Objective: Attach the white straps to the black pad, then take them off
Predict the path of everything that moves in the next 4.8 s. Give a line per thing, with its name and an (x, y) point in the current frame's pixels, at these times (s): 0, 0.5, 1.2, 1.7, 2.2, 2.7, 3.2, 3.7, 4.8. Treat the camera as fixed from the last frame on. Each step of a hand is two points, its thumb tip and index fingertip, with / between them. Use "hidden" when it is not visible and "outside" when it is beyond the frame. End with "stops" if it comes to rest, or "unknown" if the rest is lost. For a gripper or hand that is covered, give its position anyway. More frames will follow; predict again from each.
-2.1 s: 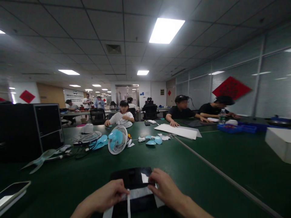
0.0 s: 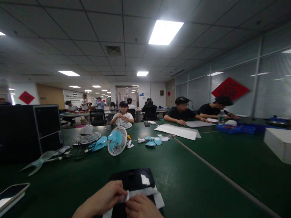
black pad: (134, 193) (134, 193) (134, 193) (134, 193) (130, 193) (138, 187) (201, 175) (219, 186) (225, 188)
white straps: (131, 194) (130, 194) (131, 195) (130, 195) (130, 195) (134, 187) (191, 166) (203, 177) (204, 177)
left hand: (126, 197)/(126, 205) (126, 196)/(126, 204) (120, 199)/(128, 204) (108, 206)/(118, 199) (100, 177)/(100, 179) (99, 177)/(97, 180) stops
right hand: outside/(126, 210) outside/(126, 207) (148, 193)/(147, 199) (154, 192)/(150, 195) (134, 179)/(130, 173) (140, 169)/(139, 168) (202, 161)/(201, 162) (215, 170)/(216, 173) (222, 192)/(230, 206)

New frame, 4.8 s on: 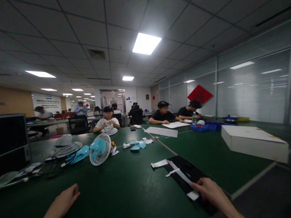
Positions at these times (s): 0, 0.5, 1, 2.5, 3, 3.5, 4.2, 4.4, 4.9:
black pad: (191, 179) (191, 179) (191, 179) (191, 179) (185, 175) (178, 165) (120, 195) (116, 199) (120, 197)
white straps: (178, 171) (178, 171) (178, 171) (153, 160) stops
left hand: (78, 192)/(77, 196) (78, 192)/(77, 195) (78, 191)/(77, 195) (78, 192)/(77, 195) (78, 192)/(77, 195) (79, 192)/(78, 195) (79, 191)/(79, 194) (87, 188)/(87, 188) (104, 202)/(104, 183)
right hand: (191, 181)/(197, 191) (191, 185)/(197, 192) (193, 183)/(195, 183) (161, 162)/(159, 160) (187, 164)/(188, 166) (182, 154)/(181, 153) (120, 183)/(119, 181) (117, 186)/(116, 184) (141, 170)/(138, 166)

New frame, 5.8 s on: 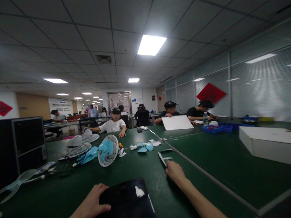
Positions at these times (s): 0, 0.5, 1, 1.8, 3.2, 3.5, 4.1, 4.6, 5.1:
white straps: (163, 160) (162, 144) (123, 167) (120, 205) (121, 212) stops
left hand: (111, 206)/(110, 188) (109, 201)/(110, 184) (93, 169)/(98, 168) (103, 212)/(101, 214) outside outside/(112, 214) outside (113, 217)/outside outside
right hand: (170, 167)/(168, 168) (170, 153)/(168, 153) (145, 169)/(145, 171) (144, 195)/(146, 198) (146, 203)/(144, 200) (146, 203)/(144, 200) outside outside outside

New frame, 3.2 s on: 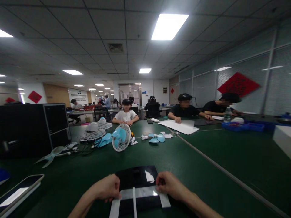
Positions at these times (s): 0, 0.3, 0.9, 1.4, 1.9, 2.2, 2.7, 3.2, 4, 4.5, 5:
left hand: (118, 197)/(117, 196) (120, 196)/(127, 192) (126, 197)/(135, 200) (128, 194)/(134, 200) (125, 197)/(134, 201) (126, 196)/(134, 200) (126, 196)/(131, 201) (121, 195)/(132, 197) (115, 199)/(116, 197) (113, 202)/(116, 198) (117, 181)/(113, 186)
right hand: (159, 189)/(156, 186) (159, 189)/(156, 186) (144, 204)/(135, 203) (138, 217)/(133, 212) (137, 215)/(134, 209) outside/(132, 204) (136, 217)/(133, 214) (143, 201)/(138, 202) (161, 193)/(153, 197) (162, 192)/(156, 195) (157, 181)/(153, 182)

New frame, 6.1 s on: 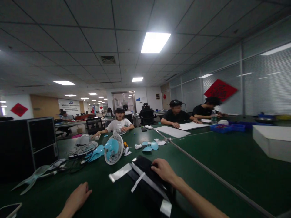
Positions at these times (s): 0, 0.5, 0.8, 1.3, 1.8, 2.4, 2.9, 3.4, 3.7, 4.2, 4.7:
black pad: (149, 183) (195, 172) (199, 176) (202, 175) (202, 175) (202, 175) (201, 177) (201, 172) (184, 170) (131, 197) (126, 203)
white straps: (144, 176) (188, 167) (191, 171) (192, 171) (188, 166) (167, 165) (165, 167) stops
left hand: (90, 188)/(88, 193) (87, 186)/(83, 185) (86, 190)/(81, 189) (87, 190)/(83, 189) (87, 190)/(83, 188) (87, 191)/(82, 187) (87, 190)/(82, 187) (87, 190)/(83, 187) (89, 185)/(85, 182) (116, 190)/(115, 169) (120, 205)/(120, 180)
right hand: (152, 166)/(152, 165) (200, 162)/(200, 164) (202, 165)/(203, 167) (206, 182)/(209, 183) (197, 172)/(194, 172) (174, 172)/(170, 171) (196, 163)/(196, 160) (206, 161)/(207, 165) (188, 156)/(187, 156) (133, 181)/(133, 179) (125, 187)/(124, 184)

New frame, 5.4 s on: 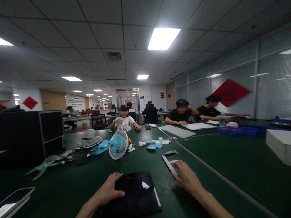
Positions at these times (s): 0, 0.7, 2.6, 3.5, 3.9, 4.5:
white straps: (170, 165) (170, 165) (127, 166) (131, 199) stops
left hand: (124, 194)/(124, 174) (124, 193)/(123, 174) (110, 164)/(111, 172) (116, 206)/(109, 209) (116, 204)/(108, 207) (114, 206)/(108, 207)
right hand: (173, 172)/(173, 168) (180, 175)/(179, 177) (148, 172)/(147, 172) (154, 193)/(152, 193) stops

